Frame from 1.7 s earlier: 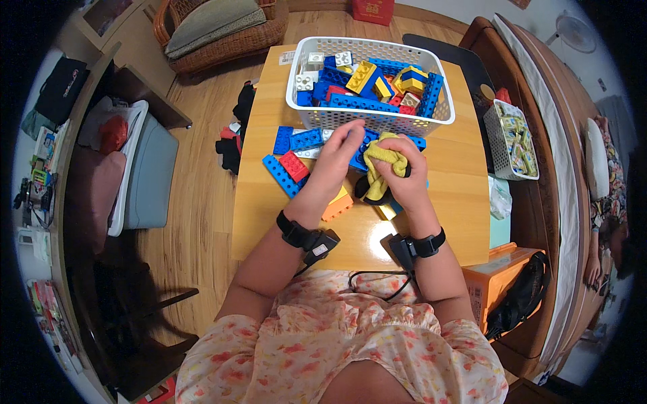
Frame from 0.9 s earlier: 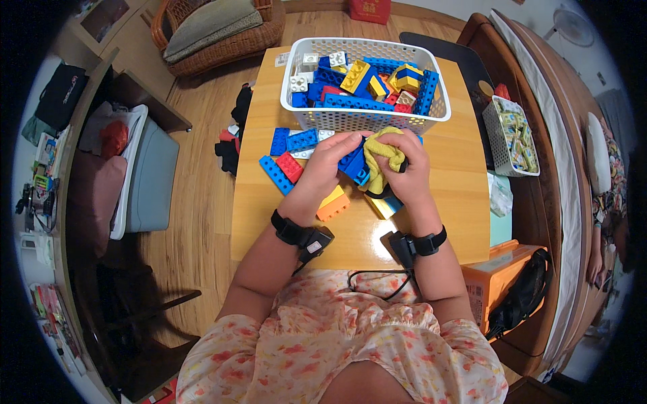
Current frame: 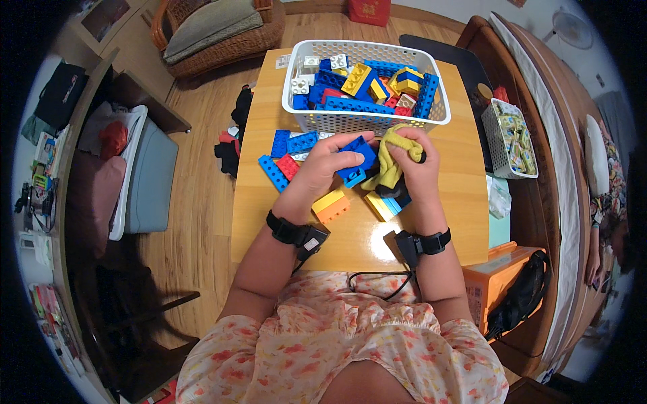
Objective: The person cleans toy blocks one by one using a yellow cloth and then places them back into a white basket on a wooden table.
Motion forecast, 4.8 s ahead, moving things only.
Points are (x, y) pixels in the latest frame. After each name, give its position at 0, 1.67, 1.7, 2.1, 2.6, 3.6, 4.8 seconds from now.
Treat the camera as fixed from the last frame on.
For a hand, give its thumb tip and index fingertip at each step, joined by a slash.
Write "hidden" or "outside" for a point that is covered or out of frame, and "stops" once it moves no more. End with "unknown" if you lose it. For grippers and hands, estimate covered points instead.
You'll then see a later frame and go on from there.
yellow cloth with black trim: (392, 162) (385, 176) (385, 177) (378, 181) (385, 164) (397, 161) (387, 161)
dark blue block stack with light blue brick: (357, 162) (353, 170) (354, 170) (347, 144) (361, 136) (370, 145) (371, 79)
left hand: (359, 159)/(371, 137) (351, 149)/(368, 142) (348, 146)/(366, 140) (330, 128)/(349, 123) (334, 129)/(350, 124) (368, 164)/(360, 132) (369, 95)/(357, 74)
right hand: (389, 148)/(394, 138) (379, 154)/(380, 145) (379, 154)/(380, 145) (370, 162)/(373, 152) (385, 147)/(393, 139) (398, 142)/(403, 134) (385, 146)/(391, 137)

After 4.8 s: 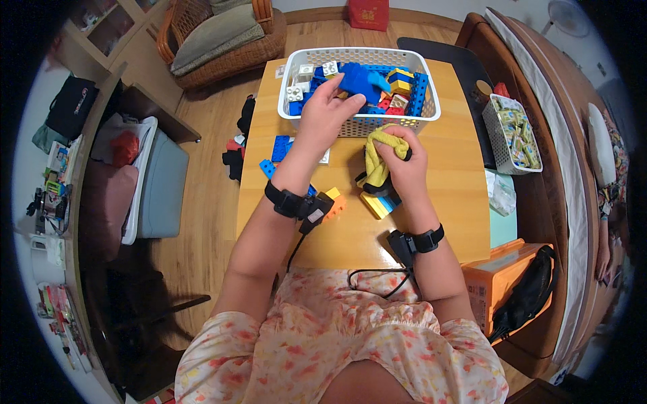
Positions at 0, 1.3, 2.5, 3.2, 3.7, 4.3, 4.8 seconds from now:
yellow cloth with black trim: (380, 160) (379, 157) (374, 166) (379, 163) (386, 157) (389, 157) (365, 170)
dark blue block stack with light blue brick: (362, 83) (399, 99) stops
orange and yellow block: (335, 203) (354, 157) (351, 145) (354, 155) (360, 151) (364, 160) (346, 151)
left hand: (358, 98)/(347, 79) (349, 138)/(363, 132) (345, 132)/(349, 125) (353, 139)/(360, 134) (343, 129)/(359, 130) (356, 136)/(373, 141) (330, 130)/(355, 131)
right hand: (378, 145)/(384, 136) (374, 151)/(380, 138) (369, 157)/(374, 146) (373, 152)/(377, 143) (381, 143)/(385, 137) (386, 138)/(390, 134) (359, 163)/(364, 150)

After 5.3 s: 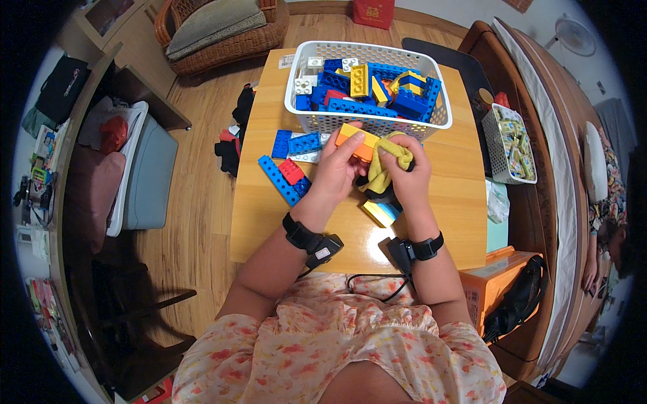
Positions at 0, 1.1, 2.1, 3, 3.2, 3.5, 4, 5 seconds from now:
yellow cloth with black trim: (383, 165) (374, 175) (371, 172) (404, 154) (404, 157) (407, 156) (432, 147) (388, 158)
orange and yellow block: (357, 142) (352, 148) (353, 149) (393, 68) (381, 75) stops
light blue window block with yellow base: (381, 211) (381, 211) (381, 211) (381, 211) (381, 211) (384, 201) (373, 169) (364, 159)
left hand: (355, 133)/(359, 127) (345, 131)/(356, 129) (343, 127)/(360, 131) (385, 138)/(371, 111) (388, 209)/(380, 179) (384, 209)/(381, 167) (346, 147)/(368, 143) (356, 145)/(367, 135)
right hand: (379, 154)/(387, 145) (370, 161)/(375, 150) (364, 173)/(368, 158) (407, 137)/(414, 132) (408, 136)/(414, 132) (413, 137)/(419, 131) (443, 135)/(448, 128) (382, 159)/(388, 144)

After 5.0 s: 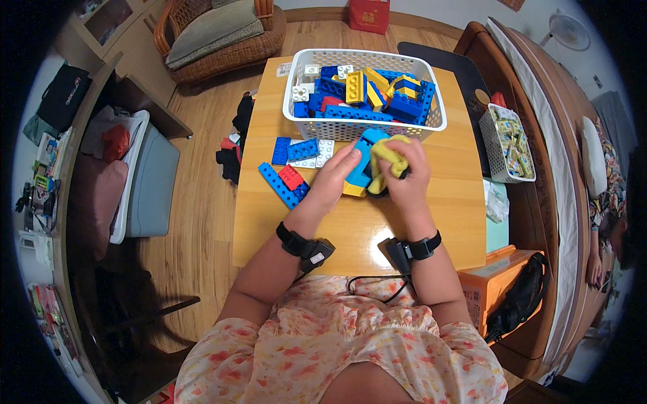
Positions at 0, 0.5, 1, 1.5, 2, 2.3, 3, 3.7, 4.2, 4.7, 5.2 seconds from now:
yellow cloth with black trim: (385, 162) (367, 175) (367, 175) (403, 161) (403, 161) (385, 168) (378, 182) (394, 165) (370, 175) (367, 176) (399, 161)
light blue window block with yellow base: (362, 163) (360, 154) (339, 144) (367, 167) (368, 176) (356, 163) (358, 155) (362, 171) (334, 148) (336, 147) (365, 185)
left hand: (354, 149)/(365, 140) (344, 146)/(355, 134) (319, 141)/(335, 126) (350, 149)/(367, 157) (359, 156)/(369, 151) (337, 144)/(348, 136) (360, 166)/(355, 130) (354, 174)/(372, 153) (317, 151)/(336, 128) (334, 153)/(333, 129) (365, 173)/(372, 159)
right hand: (380, 162)/(386, 148) (363, 182)/(364, 164) (360, 184)/(363, 167) (400, 151)/(405, 143) (398, 145)/(401, 138) (377, 167)/(384, 153) (372, 179)/(380, 166) (393, 147)/(398, 141) (364, 168)/(371, 156) (361, 175)/(366, 161) (391, 152)/(395, 145)

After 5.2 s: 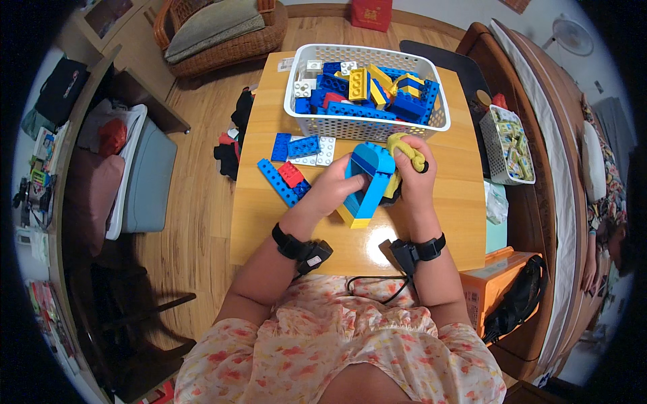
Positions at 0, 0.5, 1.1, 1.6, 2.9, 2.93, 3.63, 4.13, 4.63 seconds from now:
yellow cloth with black trim: (400, 161) (393, 168) (391, 171) (374, 179) (388, 170) (387, 170) (389, 172) stops
light blue window block with yellow base: (366, 184) (359, 177) (359, 176) (342, 159) (356, 166) (356, 166) (365, 171) stops
left hand: (366, 172)/(373, 158) (362, 167)/(366, 152) (362, 173)/(358, 145) (341, 149)/(343, 137) (371, 174)/(345, 131) (370, 174)/(344, 130) (361, 186)/(369, 145) (362, 185)/(367, 139) (365, 174)/(361, 142)
right hand: (393, 151)/(397, 144) (389, 155)/(394, 145) (386, 155)/(390, 148) (365, 179)/(370, 163) (378, 166)/(386, 154) (377, 167)/(385, 155) (382, 160)/(386, 152) (388, 151)/(391, 144) (391, 146)/(393, 142)

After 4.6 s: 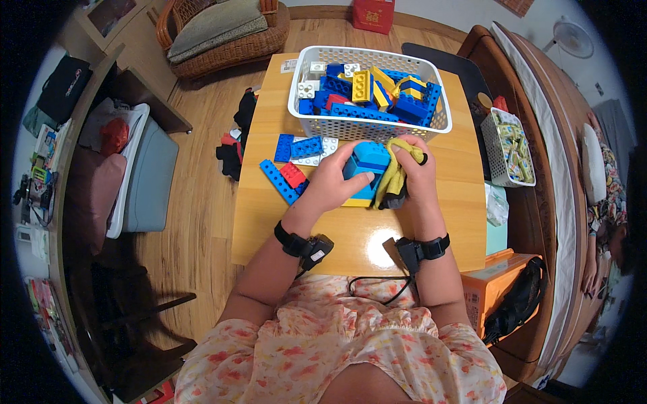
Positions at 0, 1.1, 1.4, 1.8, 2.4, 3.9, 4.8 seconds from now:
yellow cloth with black trim: (395, 170) (389, 172) (387, 175) (379, 179) (366, 176) (383, 177) (390, 177)
light blue window block with yellow base: (365, 173) (353, 181) (354, 172) (337, 155) (341, 151) (356, 169) (366, 173)
left hand: (367, 175)/(364, 143) (348, 159)/(362, 154) (345, 158)/(358, 147) (316, 134)/(339, 122) (327, 140)/(333, 124) (345, 139)/(356, 140) (378, 186)/(354, 133)
right hand: (394, 147)/(396, 143) (381, 160)/(386, 152) (382, 161)/(386, 154) (370, 170)/(375, 158) (363, 184)/(363, 169) (371, 172)/(378, 159) (381, 166)/(388, 155)

